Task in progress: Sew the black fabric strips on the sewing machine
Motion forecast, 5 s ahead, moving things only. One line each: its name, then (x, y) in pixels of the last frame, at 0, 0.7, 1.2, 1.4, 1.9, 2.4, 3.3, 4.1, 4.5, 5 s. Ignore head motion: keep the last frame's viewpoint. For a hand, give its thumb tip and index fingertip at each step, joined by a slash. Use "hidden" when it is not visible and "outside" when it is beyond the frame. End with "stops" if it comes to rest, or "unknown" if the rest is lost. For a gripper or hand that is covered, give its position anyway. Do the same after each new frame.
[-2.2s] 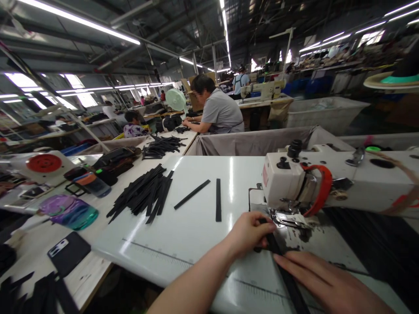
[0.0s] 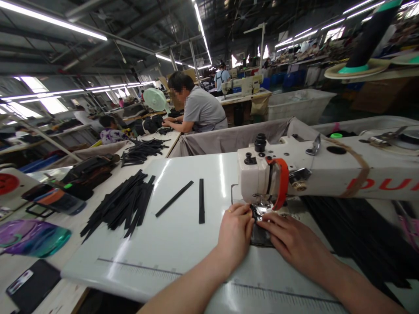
black fabric strip: (174, 199) (174, 199) (174, 199) (174, 199) (160, 191) (147, 203) (147, 203) hidden hidden hidden
black fabric strip: (202, 201) (202, 201) (202, 201) (202, 201) (168, 187) (158, 201) stops
black fabric strip: (256, 220) (255, 214) (255, 215) (255, 215) (252, 209) (245, 187) (243, 190) (245, 258) (263, 262) (263, 261)
left hand: (252, 218)/(259, 221) (253, 218)/(258, 215) (253, 218)/(257, 221) (254, 218)/(258, 221) (176, 194)/(185, 184) (248, 204)/(251, 202) (249, 204)/(250, 206) (246, 223)/(247, 229) (253, 229)/(260, 225) (255, 229)/(261, 225)
right hand: (272, 229)/(258, 224) (272, 228)/(257, 217) (272, 228)/(257, 217) (271, 228)/(257, 217) (271, 229)/(257, 218) (269, 228)/(258, 219) (270, 228)/(257, 219) (264, 244)/(250, 233) (270, 235)/(256, 227) (268, 236)/(257, 227)

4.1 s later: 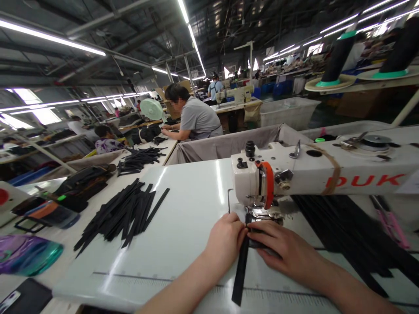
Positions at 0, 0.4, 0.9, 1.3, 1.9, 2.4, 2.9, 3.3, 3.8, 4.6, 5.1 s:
black fabric strip: (243, 260) (260, 263) (260, 263) (261, 261) (258, 253) (254, 228) (250, 217) (250, 216) (249, 215) (250, 216) (216, 201)
left hand: (243, 226)/(244, 232) (250, 231)/(256, 227) (251, 231)/(256, 227) (249, 230)/(256, 225) (248, 223)/(255, 222) (248, 224)/(256, 222) (250, 228)/(256, 232) (250, 225)/(255, 230) (248, 224)/(255, 229) (248, 225)/(254, 228) (227, 219)/(223, 204)
right hand: (260, 245)/(246, 234) (265, 235)/(252, 229) (263, 237)/(253, 229) (265, 237)/(252, 228) (266, 237)/(253, 232) (269, 245)/(259, 249) (265, 232)/(252, 228) (265, 232)/(251, 225) (265, 232)/(252, 225) (271, 228)/(260, 225) (317, 212)/(315, 211)

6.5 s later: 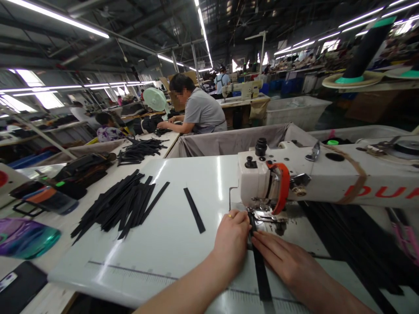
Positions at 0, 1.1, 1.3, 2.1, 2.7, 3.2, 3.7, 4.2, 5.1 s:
black fabric strip: (259, 260) (260, 244) (257, 234) (254, 218) (255, 216) (234, 190) (262, 255) (261, 254) (260, 236)
left hand: (251, 224)/(254, 229) (250, 223)/(255, 231) (249, 223)/(255, 231) (251, 223)/(257, 227) (252, 224)/(257, 224) (236, 196)/(238, 197) (249, 230)/(252, 225) (251, 226)/(257, 225) (250, 224)/(258, 225)
right hand: (276, 254)/(252, 241) (270, 248)/(255, 246) (270, 250)/(257, 254) (270, 237)/(252, 227) (271, 239)/(253, 228) (271, 237)/(256, 229) (263, 249)/(253, 238) (264, 244)/(253, 234) (267, 247)/(258, 248)

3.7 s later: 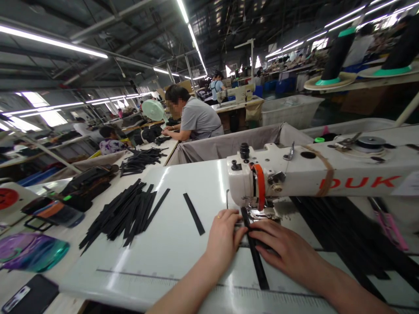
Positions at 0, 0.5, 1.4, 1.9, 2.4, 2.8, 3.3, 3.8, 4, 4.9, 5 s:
black fabric strip: (194, 214) (194, 214) (194, 214) (194, 214) (194, 214) (194, 214) (194, 214) (192, 209) (160, 200) (150, 210) (150, 210)
black fabric strip: (255, 249) (254, 249) (252, 232) (249, 218) (248, 216) (247, 215) (247, 212) (201, 201) (164, 200) (160, 201) (160, 201)
left hand: (245, 228)/(248, 224) (247, 224)/(252, 223) (246, 222)/(253, 223) (247, 224)/(253, 223) (249, 221)/(255, 222) (248, 221)/(253, 224) (243, 216)/(248, 219) (203, 217)/(208, 210) (164, 215)/(173, 210) (244, 226)/(245, 216) (244, 223)/(243, 214)
right hand: (258, 245)/(249, 236) (258, 240)/(248, 232) (261, 243)/(253, 245) (260, 235)/(250, 229) (260, 233)/(249, 222) (259, 233)/(250, 223) (268, 229)/(258, 224) (311, 211)/(312, 209) (317, 212)/(313, 214) (272, 250)/(248, 247) (270, 249)/(248, 245)

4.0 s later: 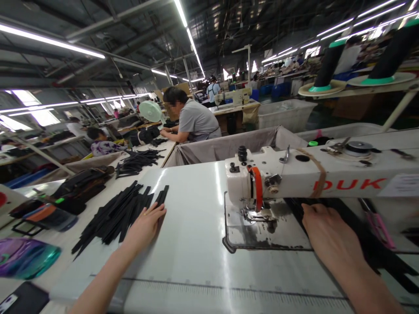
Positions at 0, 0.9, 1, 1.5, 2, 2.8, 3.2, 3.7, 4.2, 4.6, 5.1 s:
black fabric strip: (157, 202) (147, 212) stops
black fabric strip: hidden (246, 262) (247, 261) (253, 260) (255, 259) (254, 254) (247, 234) (245, 220) stops
left hand: (162, 217)/(170, 212) (242, 228)/(242, 218) (241, 225)/(241, 216) (242, 226)/(247, 226) (242, 224)/(250, 228) (243, 221)/(249, 228) (242, 222)/(249, 226) (243, 223)/(249, 224) (245, 222)/(250, 223) (245, 222)/(249, 224) (240, 216)/(246, 213)
right hand: (312, 213)/(308, 215) (269, 251)/(246, 248) (267, 249)/(245, 246) (267, 248)/(245, 239) (263, 246)/(244, 237) (262, 239)/(245, 232) (261, 246)/(251, 250) (264, 235)/(247, 228) (265, 235)/(247, 226) (265, 235)/(246, 225) (266, 236)/(249, 229)

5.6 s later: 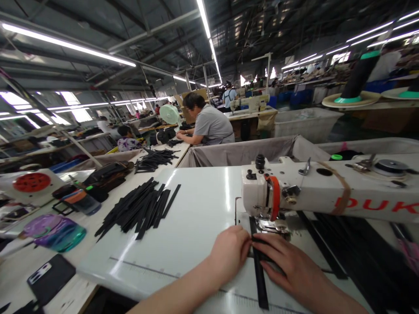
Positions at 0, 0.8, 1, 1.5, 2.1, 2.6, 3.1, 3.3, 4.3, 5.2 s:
black fabric strip: (258, 264) (262, 269) (261, 264) (260, 259) (260, 258) (260, 257) (258, 236) (256, 227) stops
left hand: (244, 234)/(244, 239) (256, 247)/(259, 235) (255, 240)/(259, 229) (254, 234)/(258, 227) (254, 234)/(259, 230) (253, 234)/(259, 229) (254, 236)/(261, 233) (253, 235)/(261, 232) (255, 235)/(260, 228) (256, 233)/(259, 229)
right hand: (266, 257)/(253, 244) (268, 261)/(256, 252) (269, 255)/(256, 245) (266, 299)/(258, 248) (267, 295)/(258, 249) (269, 287)/(257, 245) (269, 266)/(261, 256) (269, 254)/(258, 241) (268, 247)/(256, 231) (266, 247)/(257, 232)

